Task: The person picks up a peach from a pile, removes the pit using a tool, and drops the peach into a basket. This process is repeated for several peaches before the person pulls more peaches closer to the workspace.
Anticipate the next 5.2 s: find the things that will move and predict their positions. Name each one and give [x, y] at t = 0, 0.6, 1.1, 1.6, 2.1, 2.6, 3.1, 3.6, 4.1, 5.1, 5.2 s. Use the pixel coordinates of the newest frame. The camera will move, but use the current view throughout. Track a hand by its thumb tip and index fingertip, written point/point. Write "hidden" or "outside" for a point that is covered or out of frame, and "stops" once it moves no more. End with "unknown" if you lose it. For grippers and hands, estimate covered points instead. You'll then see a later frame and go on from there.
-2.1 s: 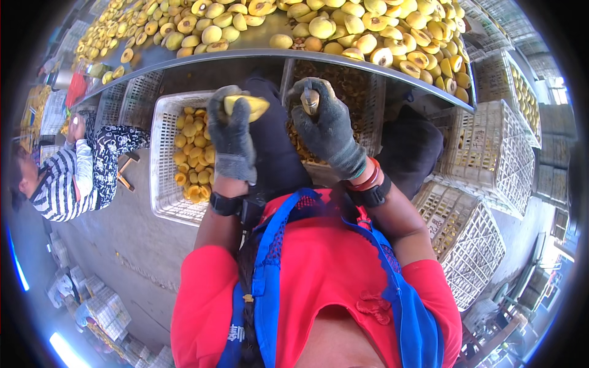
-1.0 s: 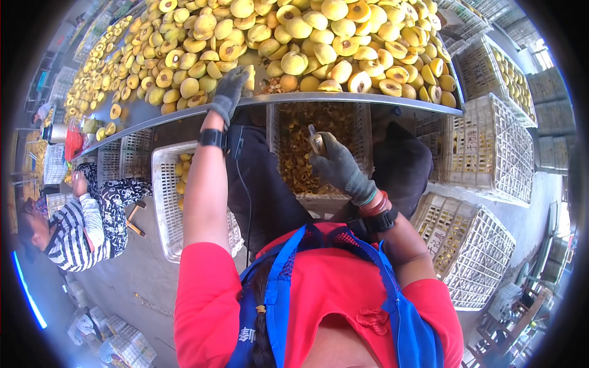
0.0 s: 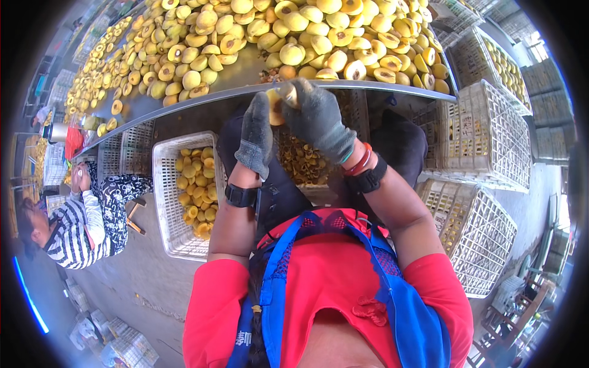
pitting tool with wooden handle: [289, 94] [280, 115] [283, 134] [305, 142] [301, 142] [295, 128] [292, 132] [289, 140] [285, 145] [309, 151] [313, 145]
yellow peach half: [274, 107] [262, 106] [276, 115] [186, 144] hidden hidden hidden hidden hidden hidden hidden
yellow peach half: [199, 91] [199, 91] [199, 91] [199, 91] [200, 91] [234, 83] [271, 121] [274, 125] [272, 128] [188, 173] hidden
left hand: [259, 93]/[279, 88] [243, 96]/[261, 84] [253, 102]/[272, 97] [188, 135]/[179, 133] [204, 87]/[188, 94] [238, 78]/[236, 78] [269, 111]/[273, 103] [271, 121]/[268, 106] [268, 128]/[266, 111] [181, 172]/[179, 169] [172, 194]/[162, 198]
right hand: [282, 103]/[286, 85] [274, 129]/[284, 112] [276, 145]/[272, 142] [298, 154]/[301, 153] [297, 154]/[303, 151] [288, 140]/[295, 135] [287, 147]/[295, 137] [281, 151]/[281, 141] [282, 161]/[274, 152] [300, 165]/[300, 161] [305, 156]/[303, 146]

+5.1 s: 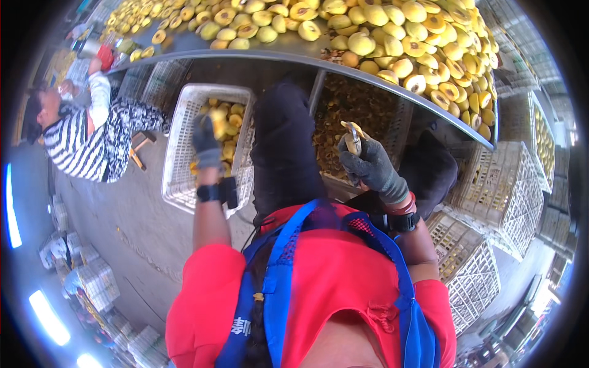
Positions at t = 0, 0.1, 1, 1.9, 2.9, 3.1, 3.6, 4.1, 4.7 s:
pitting tool with wooden handle: [353, 143] [359, 138] [350, 128] [344, 116] [340, 115] [342, 115] [340, 118] [335, 115] [337, 123]
yellow peach half: [309, 30] [309, 30] [324, 35] [348, 99] [347, 101] [351, 103] [351, 108] [347, 107] [353, 106]
left hand: [210, 119]/[207, 115] [190, 139]/[178, 140] [329, 39]/[311, 28] [328, 90]/[336, 77] [325, 94]/[330, 77] [329, 105]/[328, 76] [339, 118]/[328, 78] [320, 116]/[316, 75] [335, 107]/[334, 78]
right hand: [341, 153]/[341, 149] [346, 146]/[348, 135] [346, 136]/[353, 133] [335, 124]/[345, 117] [330, 124]/[335, 115] [329, 122]/[336, 116] [327, 128]/[325, 118] [324, 124]/[333, 116] [328, 129]/[324, 116]

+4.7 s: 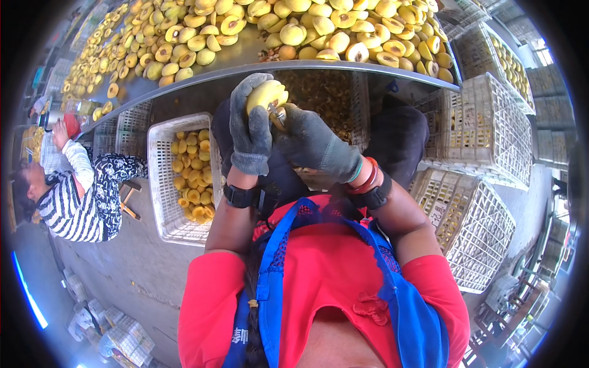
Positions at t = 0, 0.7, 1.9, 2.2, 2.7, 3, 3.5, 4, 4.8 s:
pitting tool with wooden handle: [278, 117] [279, 130] [304, 126] [311, 118] [312, 122] [303, 116] [293, 102] [293, 110] [292, 121]
yellow peach half: [267, 97] [270, 105] [182, 166] hidden hidden hidden hidden hidden hidden
yellow peach half: [227, 40] [227, 40] [227, 40] [227, 40] [224, 48] [239, 46] [267, 79] [278, 90] [282, 96]
left hand: [263, 104]/[260, 77] [244, 114]/[268, 86] [174, 152]/[170, 158] [192, 84]/[180, 77] [231, 49]/[215, 40] [240, 53]/[236, 45] [279, 89]/[272, 71] [277, 91]/[272, 78] [281, 101]/[279, 82]
right hand: [271, 126]/[264, 115] [276, 149]/[271, 149] [299, 139]/[301, 136] [306, 128]/[311, 127] [309, 131]/[314, 131] [300, 125]/[308, 122] [288, 115]/[294, 105] [283, 121]/[279, 109] [284, 133]/[281, 134]

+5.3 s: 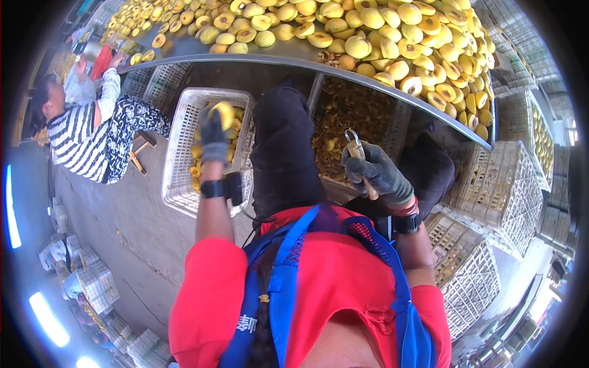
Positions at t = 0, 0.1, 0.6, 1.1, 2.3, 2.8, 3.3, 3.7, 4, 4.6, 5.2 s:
pitting tool with wooden handle: [356, 153] [354, 148] [347, 136] [366, 121] [349, 123] [352, 125] [352, 135] [337, 143] [334, 151] [338, 145] [346, 139]
yellow peach half: [319, 40] [319, 40] [319, 40] [327, 35] [348, 108] [356, 105] [356, 114] [345, 120] [344, 125] [207, 116] hidden
left hand: [225, 121]/[211, 112] [197, 132]/[187, 131] [312, 34]/[292, 45] [329, 33]/[318, 29] [318, 82]/[341, 82] [333, 94]/[347, 82] [342, 102]/[356, 94] [329, 102]/[348, 101] [330, 111]/[346, 106] [217, 113]/[204, 107] [313, 41]/[298, 23]
right hand: [347, 161]/[343, 161] [348, 155]/[347, 157] [340, 145]/[337, 148] [353, 130]/[356, 127] [340, 131]/[349, 124] [332, 133]/[340, 117] [338, 152]/[336, 143] [328, 164]/[320, 153] [328, 173]/[323, 166] [325, 153]/[325, 141] [339, 148]/[345, 149]

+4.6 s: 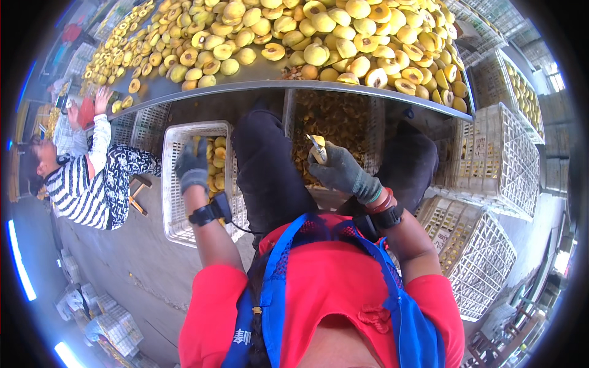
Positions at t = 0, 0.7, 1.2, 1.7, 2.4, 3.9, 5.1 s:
pitting tool with wooden handle: [318, 153] [330, 146] [321, 109] [322, 124] [323, 148] [310, 122] [307, 135]
yellow peach half: [273, 52] [280, 51] [302, 70] [314, 110] [330, 125] [291, 123] [241, 139]
left hand: [205, 140]/[193, 136] [285, 57]/[268, 42] [303, 71]/[305, 60] [278, 95]/[311, 82] [309, 112]/[329, 102] [289, 122]/[290, 104] [241, 143]/[238, 128]
right hand: [308, 163]/[306, 151] [324, 155]/[330, 155] [313, 120]/[321, 106] [309, 134]/[317, 127] [315, 166]/[314, 163] [297, 130]/[305, 114] [301, 142]/[304, 131]

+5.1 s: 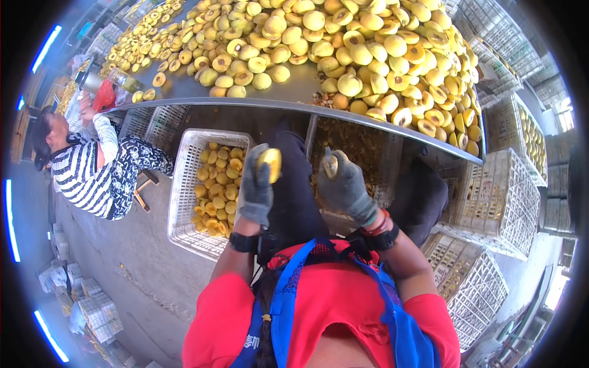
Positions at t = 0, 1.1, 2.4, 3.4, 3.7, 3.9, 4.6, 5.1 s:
pitting tool with wooden handle: [329, 164] [336, 165] [348, 141] [342, 149] [340, 151] [336, 154] [332, 181] [349, 176]
bunch of yellow peach halves: [259, 68] [245, 74] [302, 89] stops
yellow peach half: hidden hidden [304, 71] [340, 134] [339, 137] [338, 138] [337, 152] hidden
left hand: [263, 164]/[259, 148] [239, 55]/[217, 50] [303, 66]/[303, 58] [319, 122]/[337, 111] [319, 123]/[336, 114] [322, 122]/[338, 117] [322, 134]/[345, 132] [206, 141]/[196, 141]
right hand: [322, 170]/[327, 160] [333, 171]/[334, 163] [338, 152]/[348, 142] [330, 162]/[342, 151] [331, 163]/[339, 153] [328, 167]/[334, 155] [329, 201]/[323, 193] [342, 186]/[346, 180]

